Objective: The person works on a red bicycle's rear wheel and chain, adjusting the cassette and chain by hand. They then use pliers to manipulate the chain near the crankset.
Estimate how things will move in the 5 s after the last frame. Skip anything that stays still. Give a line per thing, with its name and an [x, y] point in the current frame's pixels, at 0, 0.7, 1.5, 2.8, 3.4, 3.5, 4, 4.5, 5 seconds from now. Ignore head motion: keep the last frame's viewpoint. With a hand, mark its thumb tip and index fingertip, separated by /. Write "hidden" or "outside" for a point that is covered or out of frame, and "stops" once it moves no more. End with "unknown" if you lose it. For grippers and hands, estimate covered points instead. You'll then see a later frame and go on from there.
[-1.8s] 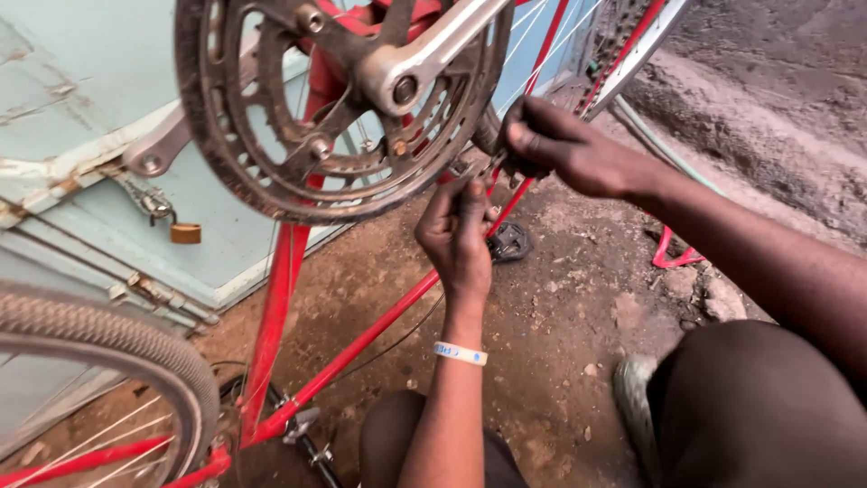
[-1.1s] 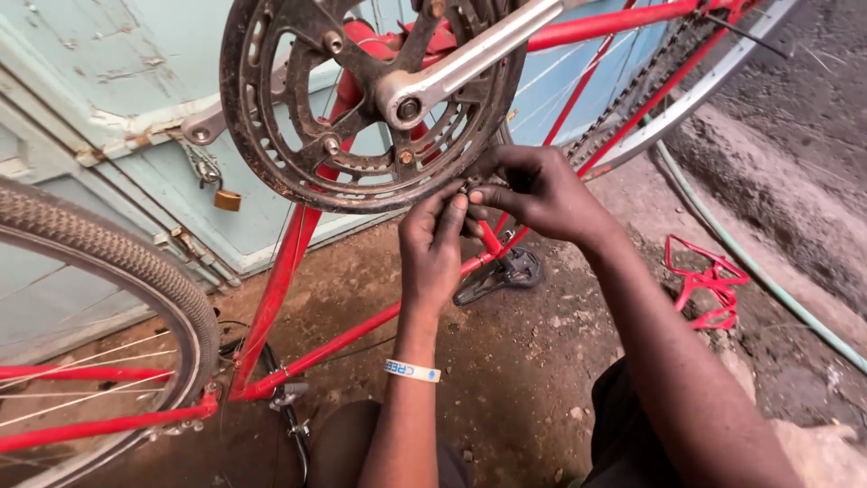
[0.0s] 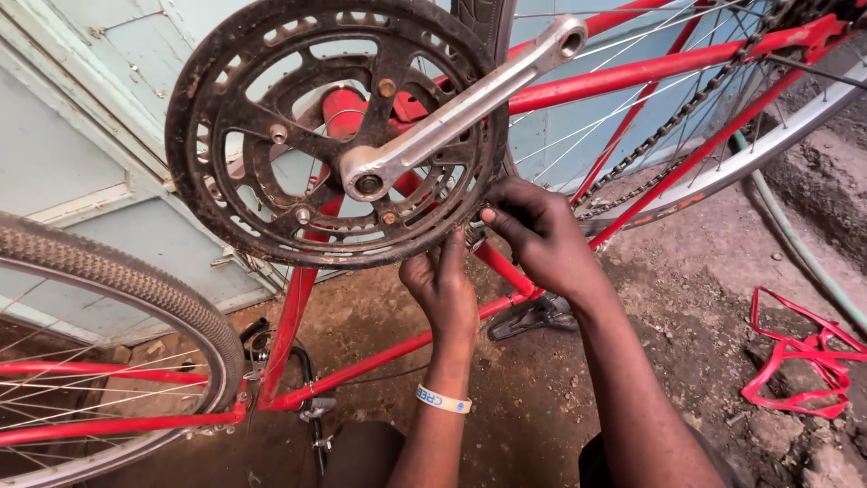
metal bicycle chain: [616, 172] [616, 163] [583, 176] [585, 164] [617, 189] [628, 187] [604, 147] [619, 174] [617, 187]
left hand: [464, 230]/[445, 206] [469, 230]/[433, 208] [452, 225]/[420, 198] [462, 227]/[438, 202] [456, 233]/[434, 216] [446, 235]/[431, 220] [390, 258]/[347, 232] [408, 262]/[379, 236] [427, 270]/[427, 252]
right hand: [480, 214]/[476, 213] [500, 186]/[501, 176] [466, 191]/[462, 178] [465, 210]/[459, 193] [492, 211]/[496, 199] [496, 208]/[496, 200] [516, 220]/[511, 200] [496, 239]/[489, 215] [472, 236]/[474, 219]

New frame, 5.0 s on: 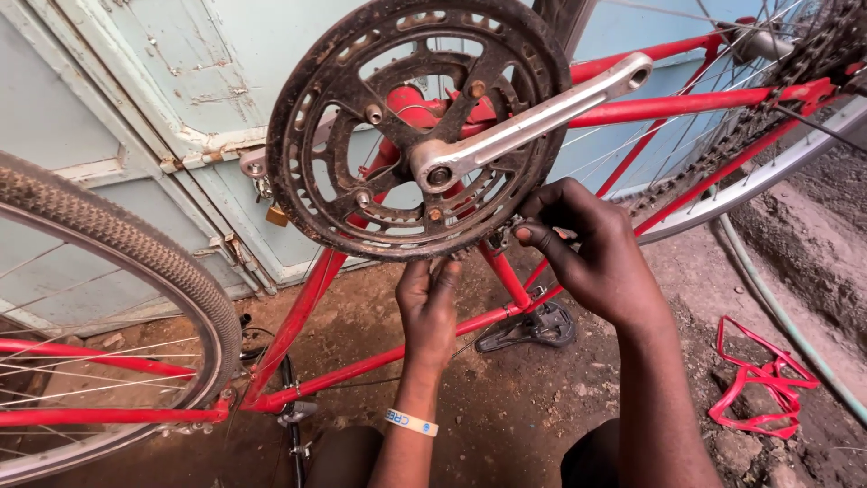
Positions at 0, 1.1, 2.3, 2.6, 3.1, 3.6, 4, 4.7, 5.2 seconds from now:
metal bicycle chain: [650, 201] [564, 198] [597, 199] [594, 198] [575, 200] [555, 206] [560, 201] [561, 197] [560, 194]
left hand: [449, 269]/[449, 251] [432, 284]/[454, 270] [437, 279]/[453, 268] [429, 277]/[446, 271] [443, 281]/[443, 274] [437, 277]/[440, 272] [446, 280]/[449, 275] [455, 276]/[458, 271] [457, 281]/[457, 281]
right hand: [518, 233]/[522, 217] [458, 274]/[454, 268] [470, 275]/[457, 261] [458, 277]/[436, 263] [472, 264]/[471, 261] [451, 274]/[454, 280] [456, 280]/[460, 283] [472, 266]/[468, 290] [485, 283]/[487, 292]

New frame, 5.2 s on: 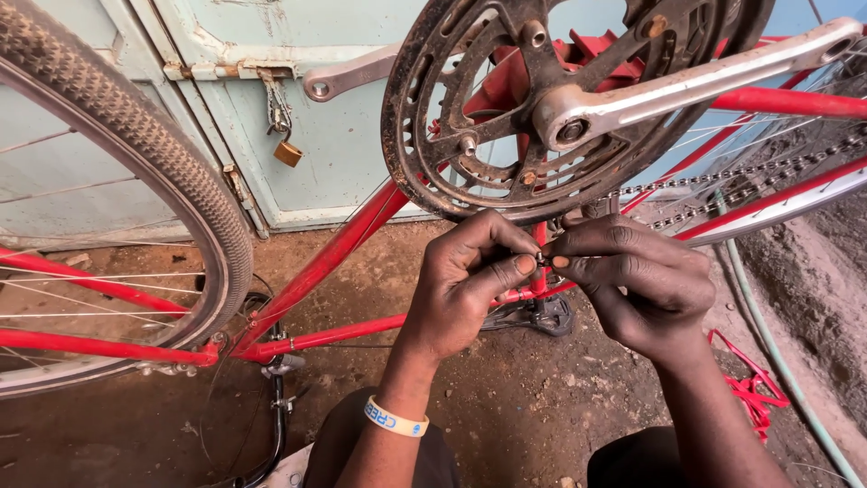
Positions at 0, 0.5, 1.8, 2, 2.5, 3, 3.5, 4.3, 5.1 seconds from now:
metal bicycle chain: [691, 180] [683, 178] [659, 167] [659, 166] [674, 173] [687, 181] [687, 184] [743, 159] hidden
left hand: [531, 260]/[529, 260] [533, 262]/[527, 264] [529, 265]/[520, 259] [530, 259]/[519, 257] [543, 258]/[535, 255] [530, 260]/[542, 256] [549, 258]/[569, 258] [586, 217]/[585, 208] outside
right hand: [575, 268]/[568, 278] [588, 254]/[569, 279] [571, 291]/[546, 276] [572, 297]/[541, 275] [557, 264]/[560, 258] [555, 267]/[556, 258] [583, 278]/[571, 278] [587, 239]/[591, 243] outside

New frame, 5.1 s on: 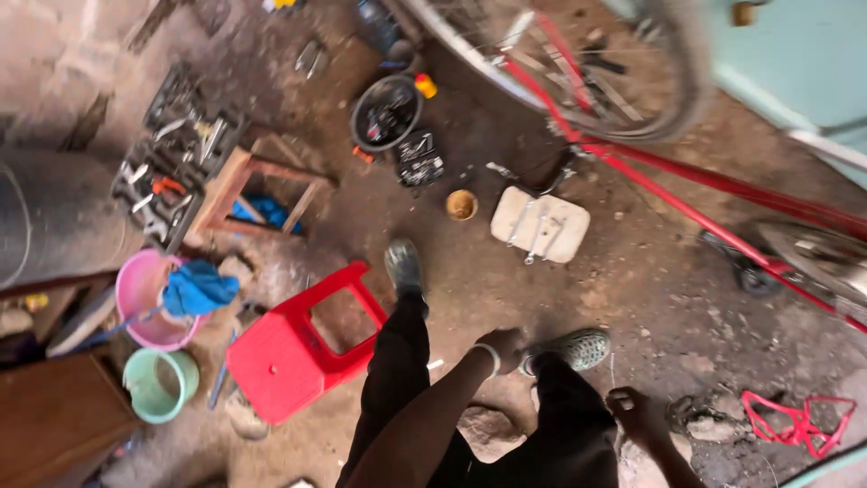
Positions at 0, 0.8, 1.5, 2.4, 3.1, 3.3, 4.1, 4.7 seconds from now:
orange-handled pliers: [167, 187] [144, 166] [128, 150] [219, 119] [300, 143] [350, 166] [591, 305] [654, 320]
left hand: [526, 351]/[523, 344] [174, 166]/[164, 161] [141, 161]/[119, 155] [180, 122]/[178, 103] [262, 133]/[267, 143] [314, 157]/[318, 170] [551, 300]/[551, 304] [588, 307]/[583, 309]
right hand: [608, 399]/[607, 396] [268, 181]/[277, 178] [122, 133]/[151, 136] [197, 117]/[206, 130] [275, 142]/[282, 167] [329, 161]/[323, 172] [562, 316]/[551, 296] [599, 321]/[591, 316]

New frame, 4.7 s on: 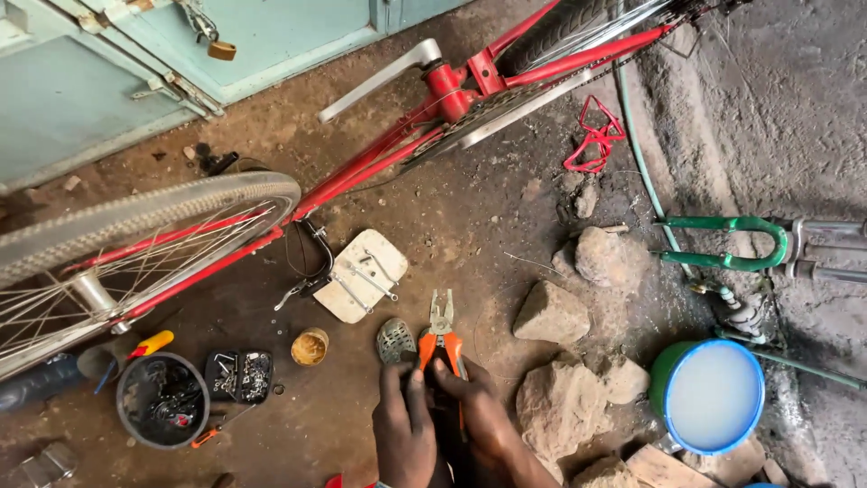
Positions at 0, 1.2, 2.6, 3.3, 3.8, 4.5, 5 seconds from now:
metal bicycle chain: [555, 87] [622, 56] [681, 16] [717, 1] [688, 15] [622, 36] [641, 15]
orange-handled pliers: [440, 342] [666, 196] [626, 142] [640, 134] [653, 129] [553, 164] [556, 155]
left hand: [415, 375]/[419, 372] [503, 136]/[491, 122] [533, 149]/[534, 151] [507, 140]/[521, 137] [521, 134]/[520, 133] [528, 126]/[507, 127] [535, 117]/[505, 124]
right hand: [434, 365]/[429, 365] [667, 208]/[638, 207] [610, 146]/[597, 145] [617, 145]/[607, 144] [623, 135]/[623, 132] [549, 170]/[539, 174] [568, 162]/[544, 168]

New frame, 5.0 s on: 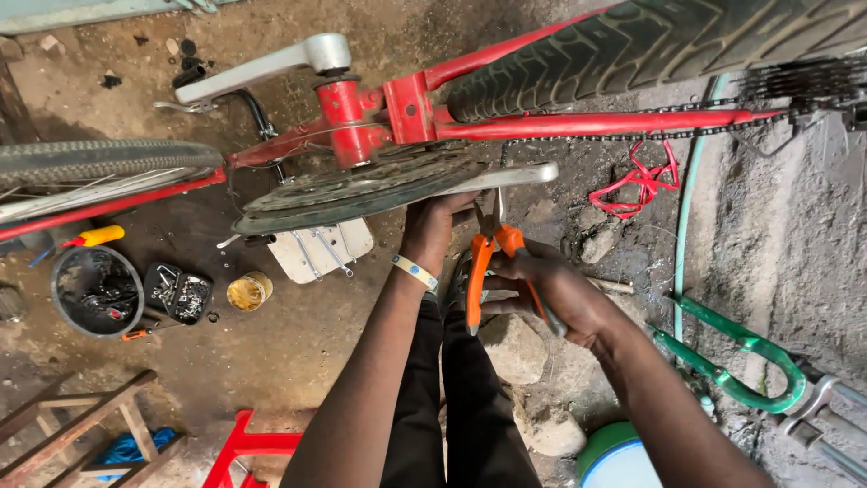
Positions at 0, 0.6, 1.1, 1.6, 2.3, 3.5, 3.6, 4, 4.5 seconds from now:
metal bicycle chain: [623, 137] [579, 135] [556, 141] [546, 141] [565, 137] [533, 149] [531, 149] [547, 138] [546, 137]
orange-handled pliers: [496, 244] [510, 230] [501, 228] [498, 230] [485, 239] [487, 244] stops
left hand: [488, 182]/[466, 166] [472, 178]/[459, 162] [462, 174]/[459, 164] [460, 181]/[465, 171] [508, 233]/[510, 238] [515, 238]/[519, 251] [503, 218]/[520, 221] [480, 193]/[491, 187] [493, 204]/[506, 200]
right hand: [491, 269]/[486, 246] [516, 248]/[498, 243] [495, 245]/[489, 238] [481, 250]/[486, 235] [478, 293]/[482, 269] [478, 299]/[466, 286] [483, 299]/[464, 301] [485, 305]/[467, 301] [483, 297]/[480, 286]

